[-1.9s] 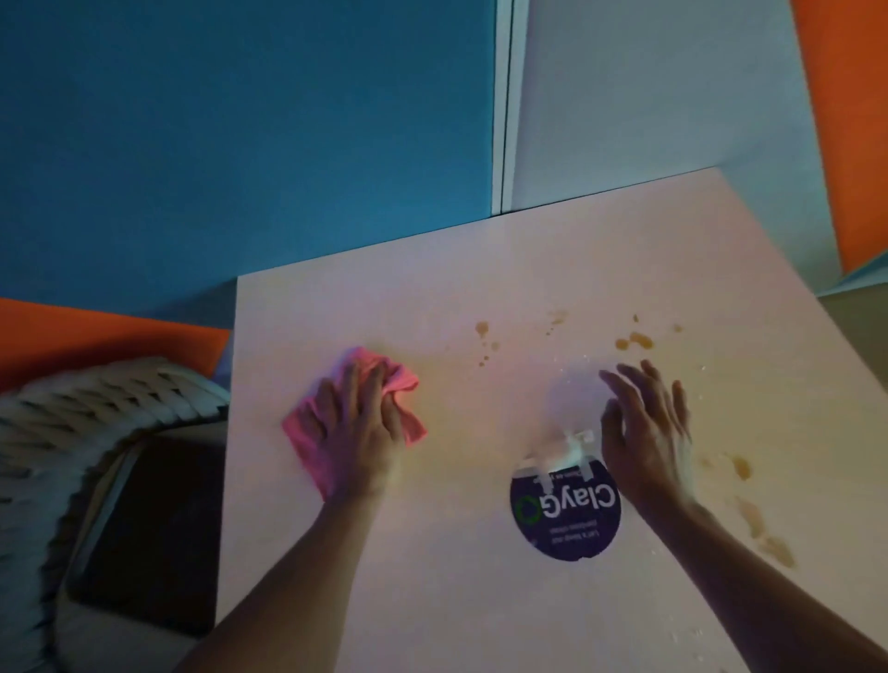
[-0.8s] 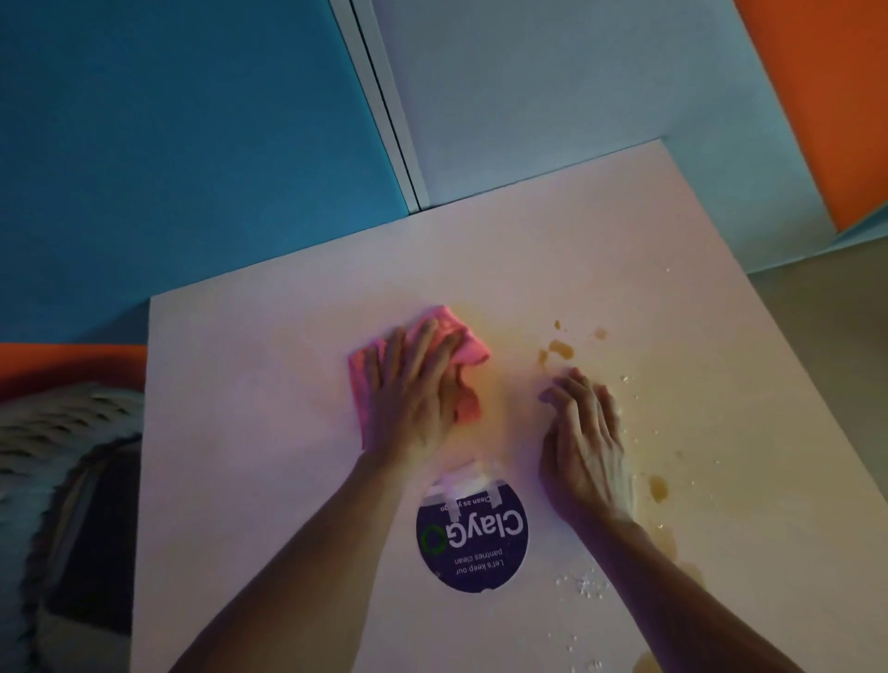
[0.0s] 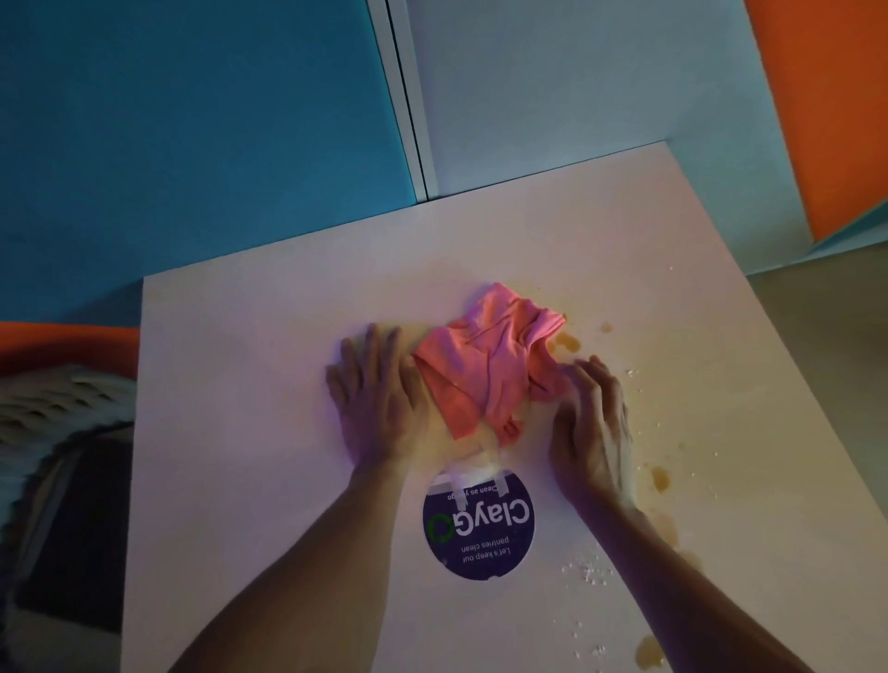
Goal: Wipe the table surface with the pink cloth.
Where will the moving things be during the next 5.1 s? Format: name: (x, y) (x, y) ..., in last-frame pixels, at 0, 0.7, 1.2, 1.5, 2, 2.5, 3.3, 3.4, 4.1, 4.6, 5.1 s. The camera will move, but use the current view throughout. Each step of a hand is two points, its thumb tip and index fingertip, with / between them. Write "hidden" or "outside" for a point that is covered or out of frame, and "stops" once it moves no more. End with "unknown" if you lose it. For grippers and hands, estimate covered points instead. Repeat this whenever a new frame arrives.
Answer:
pink cloth: (490, 361) (551, 317) (704, 266) (691, 272) (585, 365) (728, 446) (692, 510) (674, 478) (727, 554) (637, 549) (802, 619)
left hand: (401, 368)/(389, 338) (432, 347)/(415, 319) (468, 321)/(449, 293) (468, 321)/(450, 291) (471, 327)/(462, 291) (462, 450)/(447, 410) (464, 453)/(453, 412) (463, 456)/(456, 416) (456, 572)/(446, 520) (453, 569)/(443, 512) (499, 555)/(472, 511)
right hand: (570, 406)/(563, 367) (507, 304)/(516, 276) (671, 233)/(692, 212) (630, 237)/(652, 216) (536, 362)/(533, 329) (662, 419)/(673, 385) (628, 480)/(641, 441) (610, 442)/(628, 408) (659, 519)/(681, 477) (579, 536)/(596, 486) (730, 598)/(735, 540)

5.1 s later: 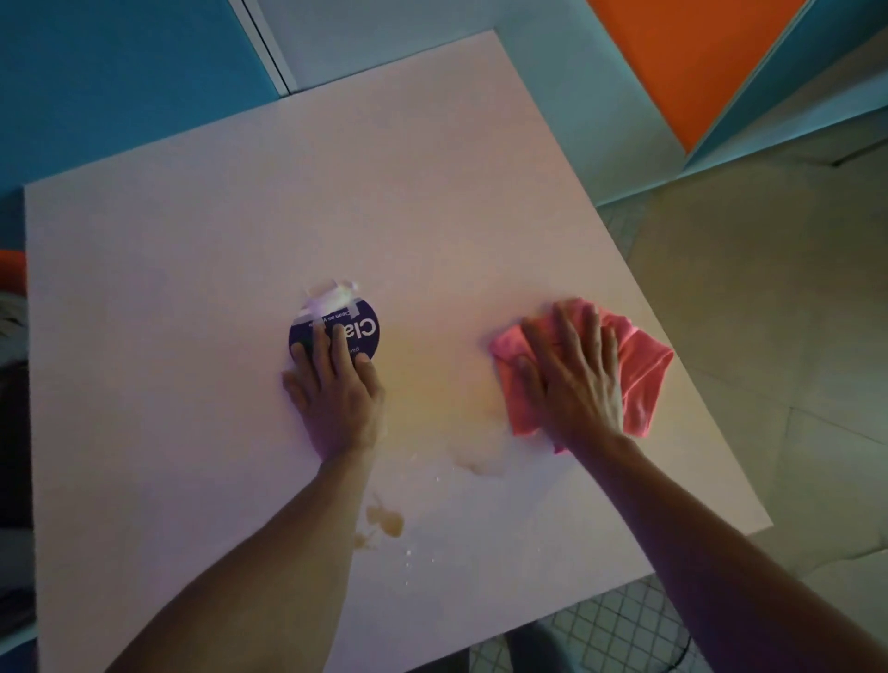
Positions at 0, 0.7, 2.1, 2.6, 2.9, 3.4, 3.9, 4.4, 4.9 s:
pink cloth: (583, 372) (508, 388) (471, 524) (369, 485) (414, 572) (362, 514) (344, 569) (172, 634) outside
left hand: (355, 362)/(335, 336) (361, 363)/(341, 335) (285, 500)/(281, 458) (240, 581)/(234, 531) (233, 583)/(230, 532) (236, 581)/(232, 532) (329, 553)/(325, 507) (184, 605)/(185, 562) (131, 655)/(95, 629)
right hand: (526, 360)/(535, 324) (457, 385)/(469, 356) (430, 536)/(429, 489) (309, 497)/(326, 453) (375, 581)/(378, 531) (304, 530)/(316, 482) (410, 548)/(409, 496) (423, 540)/(422, 498) (422, 543)/(422, 497)

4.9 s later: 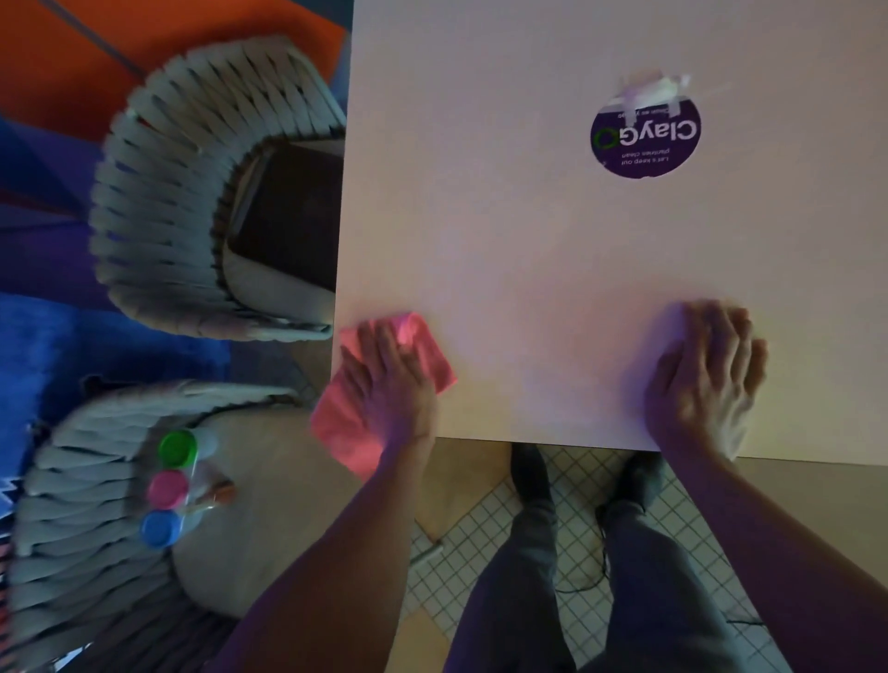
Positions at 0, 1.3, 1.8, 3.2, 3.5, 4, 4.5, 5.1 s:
pink cloth: (379, 389) (466, 346) (574, 329) (604, 368) (608, 348) (641, 337) (421, 364) (258, 391)
left hand: (408, 346)/(376, 323) (519, 352)/(531, 314) (647, 327)/(659, 291) (542, 332)/(541, 301) (528, 338)/(530, 319) (569, 339)/(529, 283) (364, 354)/(369, 346) (166, 383)/(165, 367)
right hand: (688, 350)/(705, 308) (685, 350)/(704, 309) (681, 352)/(704, 315) (652, 327)/(651, 332) (663, 323)/(652, 302) (622, 298)/(601, 294) (370, 369)/(322, 301) (268, 368)/(263, 365)

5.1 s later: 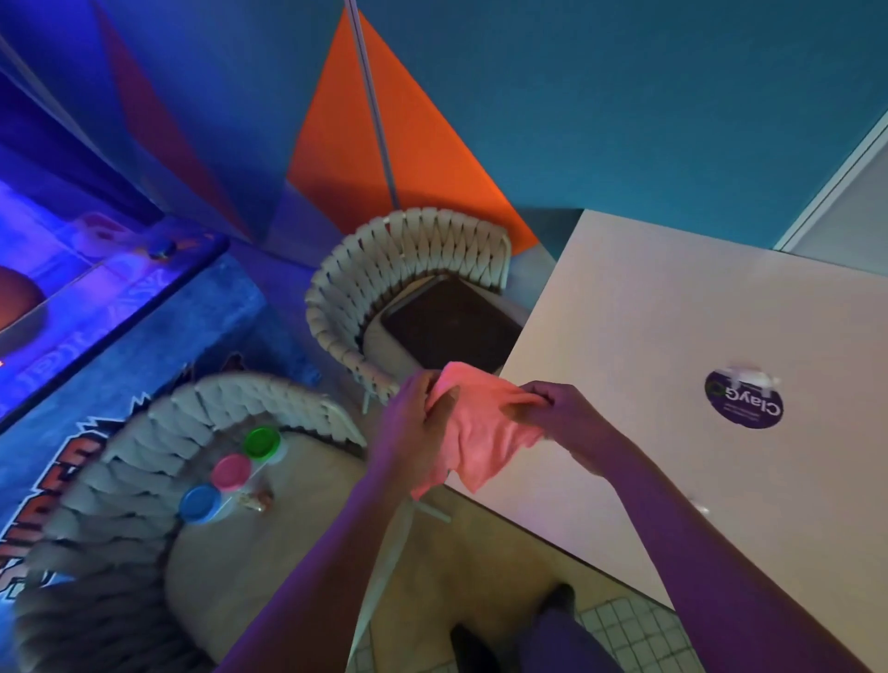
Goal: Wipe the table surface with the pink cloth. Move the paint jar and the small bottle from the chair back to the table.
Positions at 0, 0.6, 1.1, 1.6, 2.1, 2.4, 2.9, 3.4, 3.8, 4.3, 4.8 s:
pink cloth: (479, 423) (498, 382) (488, 342) (473, 302) (467, 326) (472, 338) stops
left hand: (453, 390)/(446, 381) (459, 350)/(456, 345) (455, 298)/(452, 302) (444, 267)/(442, 270) (447, 296)/(445, 301) (455, 312)/(455, 317) (453, 329)/(443, 318) (447, 319)/(436, 302) (428, 345)/(414, 323) (324, 419)/(310, 401) (211, 486)/(192, 481)
right hand: (508, 413)/(505, 409) (538, 358)/(530, 347) (527, 306)/(519, 310) (506, 274)/(502, 273) (496, 306)/(496, 306) (497, 323)/(495, 325) (484, 330)/(493, 327) (467, 317)/(472, 310) (452, 348)/(456, 336) (359, 413)/(357, 403) (270, 435)/(273, 428)

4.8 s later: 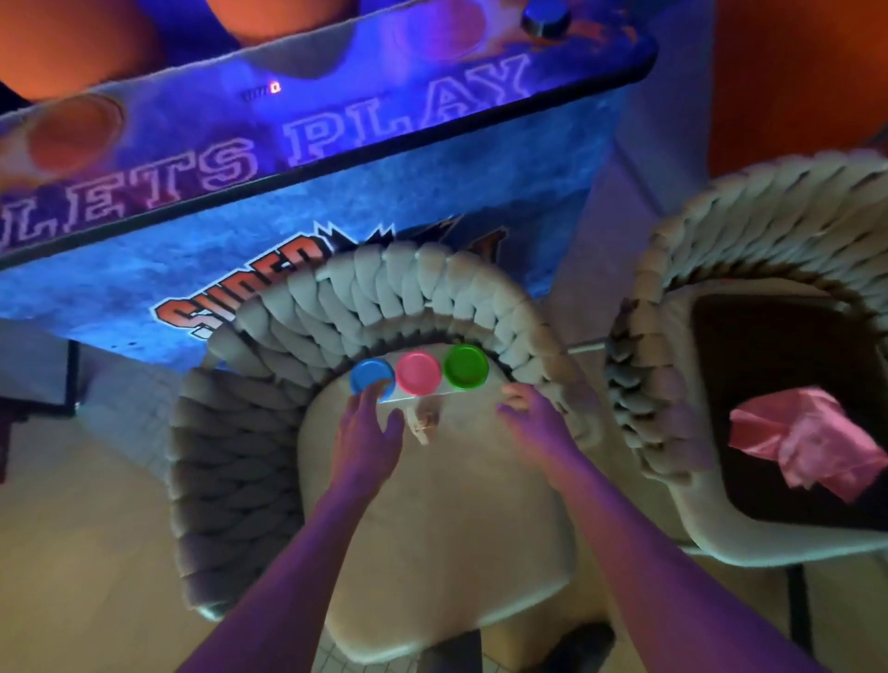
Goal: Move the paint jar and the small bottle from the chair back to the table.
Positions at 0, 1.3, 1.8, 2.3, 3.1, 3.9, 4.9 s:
set of three paint jars with blue, pink and green lids: (419, 375) (433, 342) (656, 342) outside outside outside outside
left hand: (399, 414)/(383, 384) (353, 356)/(340, 318) (562, 358)/(551, 297) outside outside outside outside
right hand: (496, 408)/(500, 391) (509, 333)/(524, 304) (816, 367)/(832, 324) outside unknown

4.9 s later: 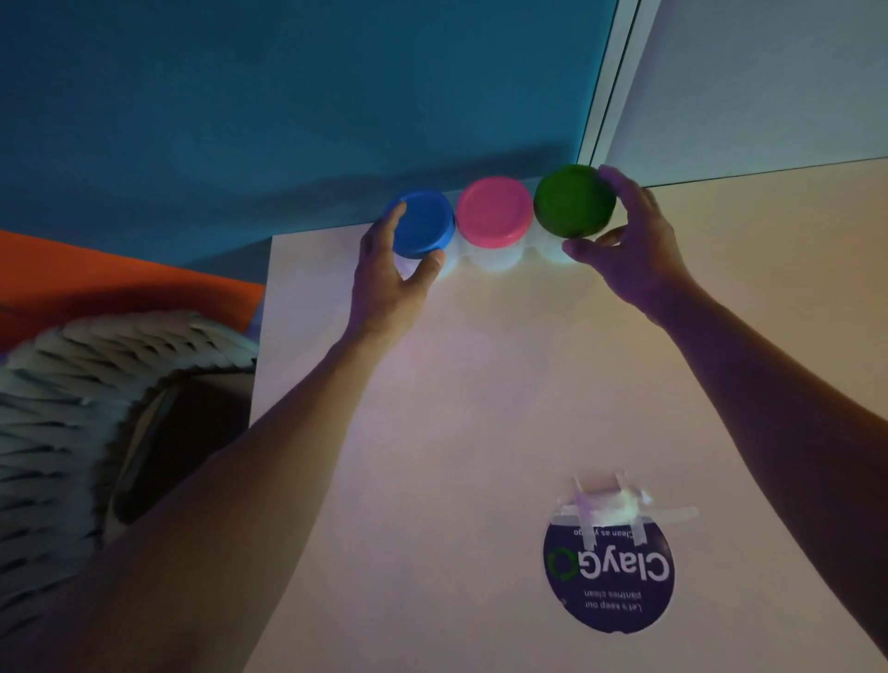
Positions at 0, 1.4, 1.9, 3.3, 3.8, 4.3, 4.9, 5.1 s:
set of three paint jars with blue, pink and green lids: (494, 221) (506, 203) (506, 203) (510, 223) (510, 223) hidden hidden hidden
left hand: (435, 254)/(398, 208) (452, 236)/(420, 200) (451, 237)/(421, 200) (425, 434)/(412, 376) outside/(218, 660) outside outside outside
right hand: (565, 247)/(601, 173) (573, 228)/(605, 169) (573, 228)/(604, 173) (594, 416)/(629, 328) (401, 632)/(404, 533) outside outside outside

